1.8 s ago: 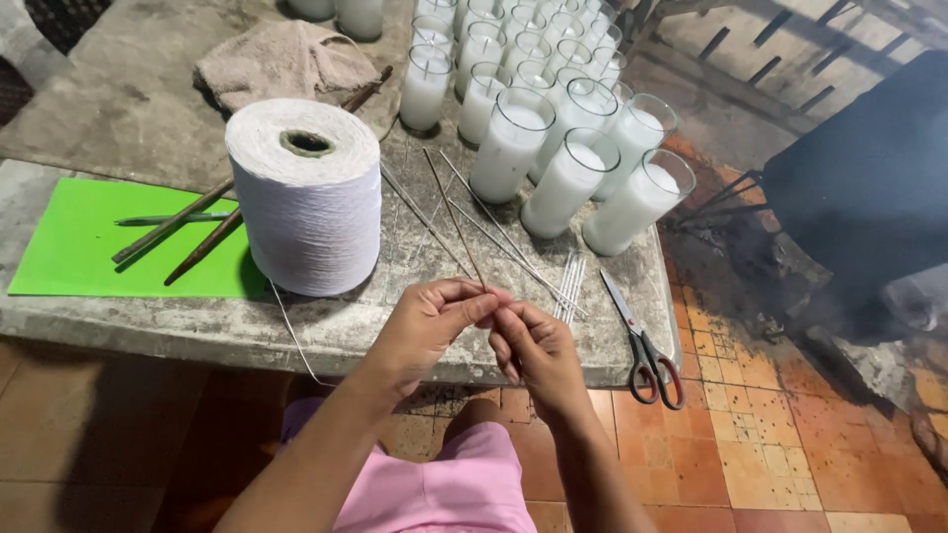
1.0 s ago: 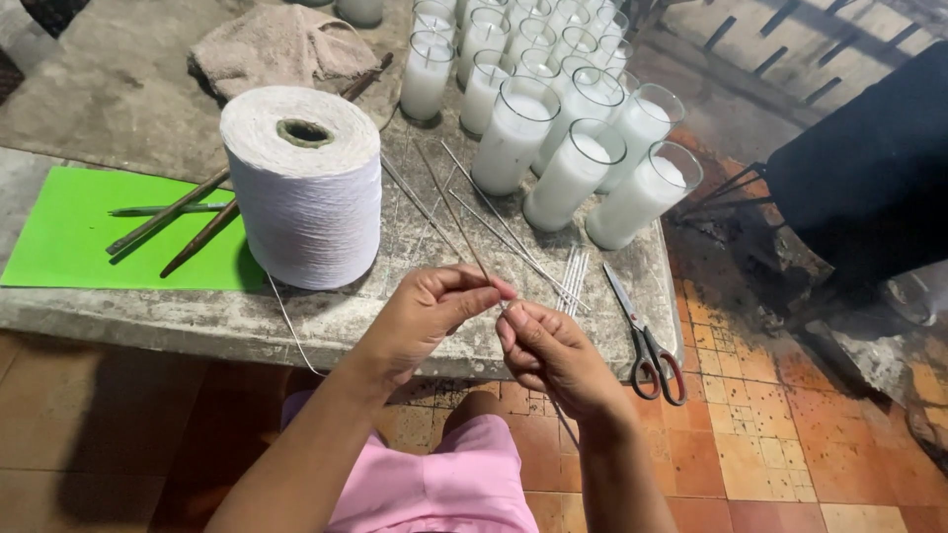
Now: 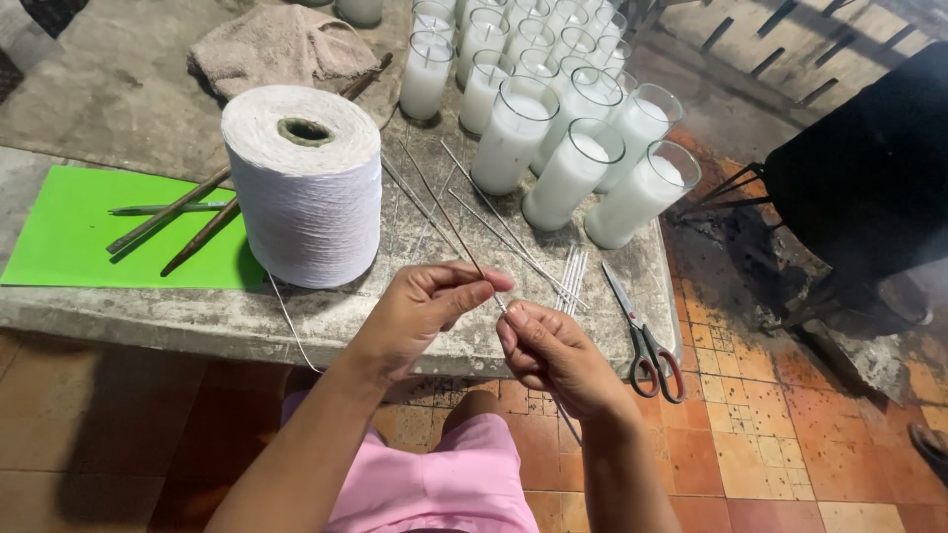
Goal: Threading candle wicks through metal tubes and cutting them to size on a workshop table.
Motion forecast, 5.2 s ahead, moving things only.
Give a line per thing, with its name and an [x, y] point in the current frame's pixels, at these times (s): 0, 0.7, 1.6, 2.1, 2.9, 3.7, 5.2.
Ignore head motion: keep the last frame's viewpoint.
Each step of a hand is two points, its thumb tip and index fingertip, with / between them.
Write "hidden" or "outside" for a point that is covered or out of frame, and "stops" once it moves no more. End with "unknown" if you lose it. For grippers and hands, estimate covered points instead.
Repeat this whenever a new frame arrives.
left hand: [496, 284]/[508, 275] [501, 294]/[485, 293] [489, 289]/[489, 285] [489, 290]/[487, 262] [497, 282]/[501, 268] [493, 279]/[497, 266] [488, 282]/[488, 273]
right hand: [514, 309]/[506, 347] [498, 309]/[491, 316] [502, 305]/[486, 330] [505, 304]/[492, 326] [507, 304]/[490, 321] [492, 312]/[495, 309] [503, 305]/[488, 318]

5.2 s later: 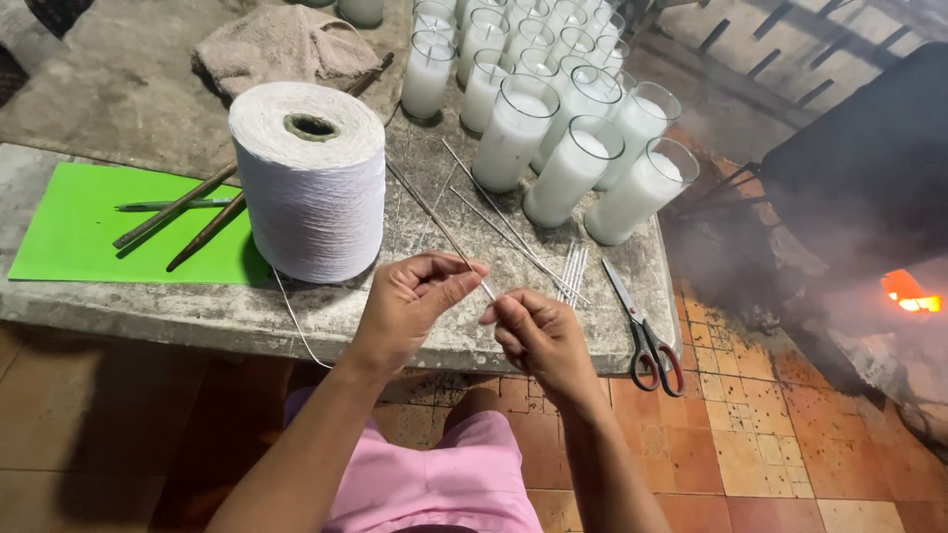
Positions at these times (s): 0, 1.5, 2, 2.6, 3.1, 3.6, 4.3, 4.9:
thin wick rod wrapped in thread: [487, 290] [487, 305] [486, 306] [479, 313] [490, 295] [493, 292] [500, 349] [567, 315]
strand of white thread: [308, 345] [318, 345] [327, 328] [329, 294] [322, 303] [348, 305] [480, 336] [503, 311]
left hand: [488, 277]/[488, 268] [491, 300]/[492, 286] [485, 300]/[498, 293] [497, 311]/[491, 307] [487, 292]/[500, 275] [492, 291]/[494, 285] [478, 312]/[477, 318] [490, 298]/[488, 317]
right hand: [502, 300]/[488, 313] [501, 310]/[487, 342] [496, 309]/[483, 340] [496, 316]/[483, 345] [501, 303]/[489, 309] [507, 297]/[492, 313] [499, 346]/[486, 355] [521, 323]/[501, 321]

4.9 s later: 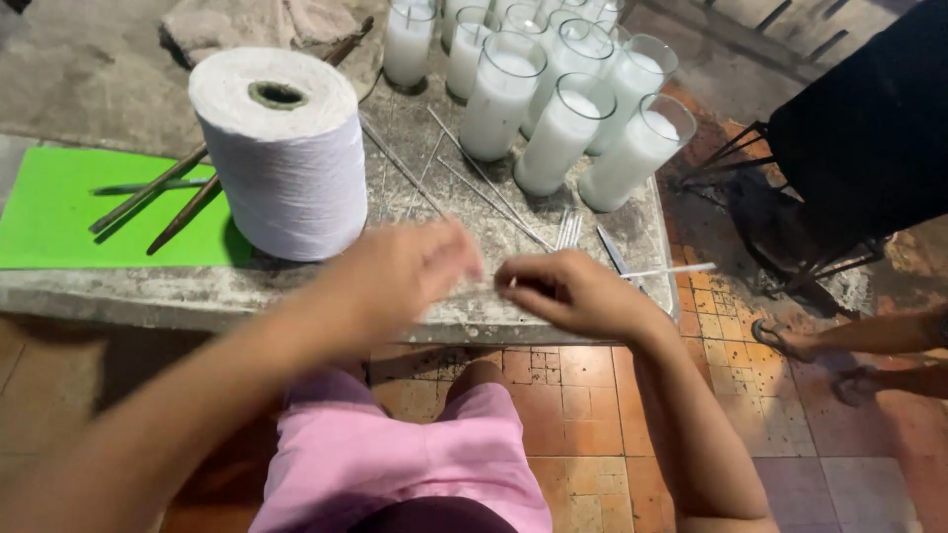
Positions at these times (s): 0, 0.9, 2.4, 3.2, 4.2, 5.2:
thin wick rod wrapped in thread: [555, 280] [543, 284] [481, 310] [490, 336] [495, 306] [486, 308]
strand of white thread: [489, 278] [496, 304] [278, 279] [453, 325] [437, 288] [441, 280]
left hand: [473, 264]/[474, 285] [482, 294]/[484, 311] [407, 318]/[423, 315] [416, 303]/[438, 300] [428, 275]/[432, 274] [429, 266]/[436, 265]
right hand: [509, 290]/[489, 289] [508, 282]/[501, 301] [460, 314]/[459, 327] [469, 333]/[470, 348] [458, 312]/[458, 322] [457, 310]/[453, 324]

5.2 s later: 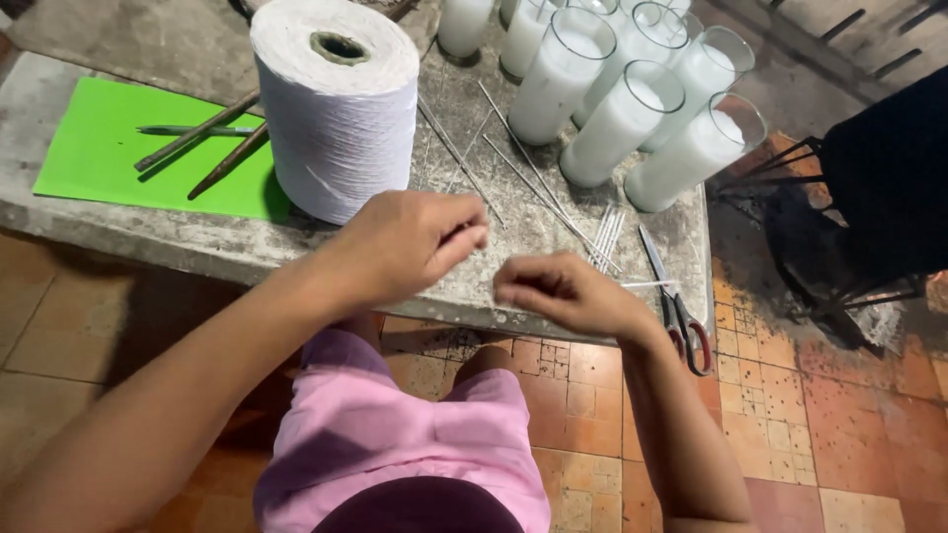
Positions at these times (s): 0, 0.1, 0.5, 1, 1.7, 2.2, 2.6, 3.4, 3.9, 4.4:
thin wick rod wrapped in thread: [533, 293] [539, 272] [536, 285] [535, 272] [539, 262] [494, 303] [495, 269] [481, 258] [480, 269] [618, 323]
strand of white thread: [490, 259] [370, 222] [353, 200] [368, 224] [359, 226] [328, 203] [332, 231] [323, 219] [326, 237] [375, 271]
left hand: [481, 243]/[486, 242] [489, 275]/[493, 283] [484, 264]/[489, 272] [477, 299]/[480, 304] [459, 293]/[468, 296] [432, 269]/[444, 261] [423, 311]/[417, 320] [403, 288]/[418, 293] [419, 318]/[418, 331] [519, 394]/[536, 396]
right hand: [503, 292]/[497, 306] [516, 269]/[510, 283] [502, 286]/[498, 301] [508, 268]/[504, 279] [504, 259]/[497, 268] [471, 296]/[465, 307] [466, 266]/[461, 276] [445, 269]/[444, 282] [451, 271]/[447, 284] [603, 339]/[607, 344]

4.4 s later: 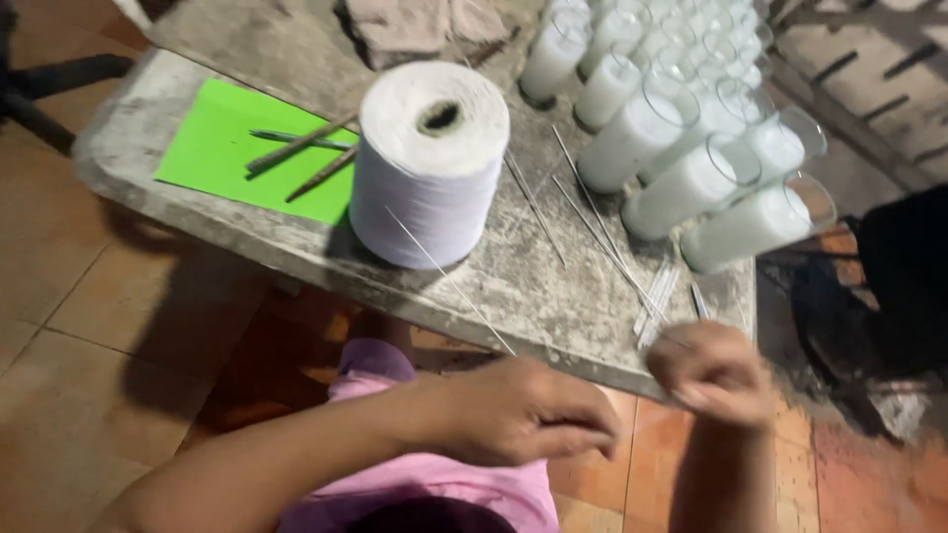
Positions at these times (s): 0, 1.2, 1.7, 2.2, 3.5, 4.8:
thin wick rod wrapped in thread: [696, 385] [737, 356] [695, 344] [688, 344] [628, 360] [627, 366]
strand of white thread: [467, 299] [507, 376] [500, 348] [615, 356] [501, 260] [518, 252]
left hand: [595, 438]/[609, 442] [541, 236]/[616, 198] [615, 294]/[603, 335] [611, 360]/[602, 369] [549, 336]/[543, 347] [563, 316]/[562, 333]
right hand: [684, 398]/[680, 402] [661, 339]/[661, 354] [620, 347]/[615, 354] [628, 332]/[616, 342] [584, 358]/[577, 368] [580, 365]/[573, 373]

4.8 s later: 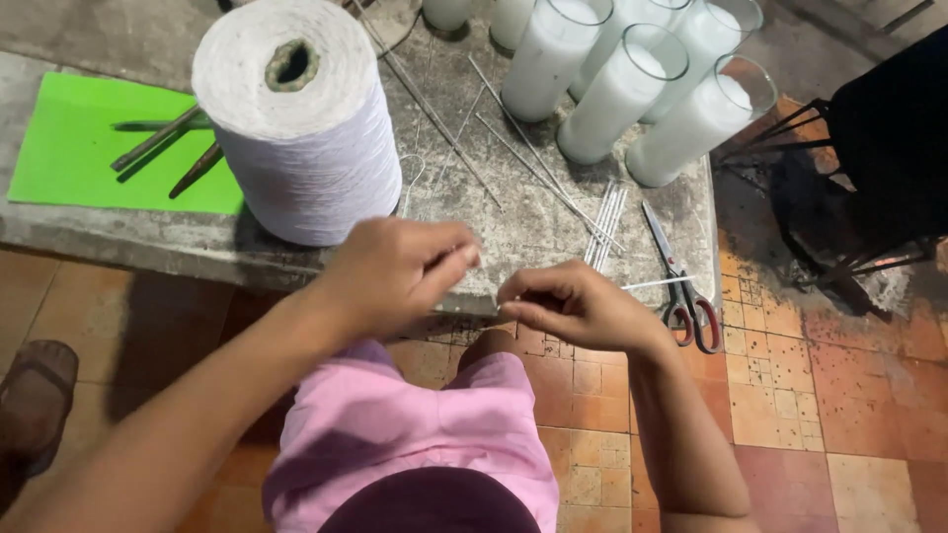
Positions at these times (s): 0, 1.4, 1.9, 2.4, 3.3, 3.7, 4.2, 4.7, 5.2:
thin wick rod wrapped in thread: [551, 299] [571, 295] [567, 294] [608, 294] [567, 296] [562, 301] [561, 314] [547, 311] [556, 346]
strand of white thread: [410, 200] [514, 329] [504, 311] [408, 219] [508, 294] [500, 291] [486, 258] [475, 273] [515, 262]
left hand: [472, 260]/[480, 278] [493, 355]/[500, 351] [480, 336]/[468, 346] [502, 281]/[483, 284] [484, 318]/[508, 309] [492, 287]/[490, 289] [488, 281]/[483, 261] [462, 269]/[470, 278] [499, 270]/[517, 288]
right hand: [501, 309]/[497, 318] [521, 306]/[512, 313] [518, 303]/[510, 307] [503, 306]/[494, 310] [503, 284]/[508, 311] [502, 281]/[501, 297] [484, 256]/[486, 251] [494, 268]/[492, 271] [533, 262]/[519, 249]

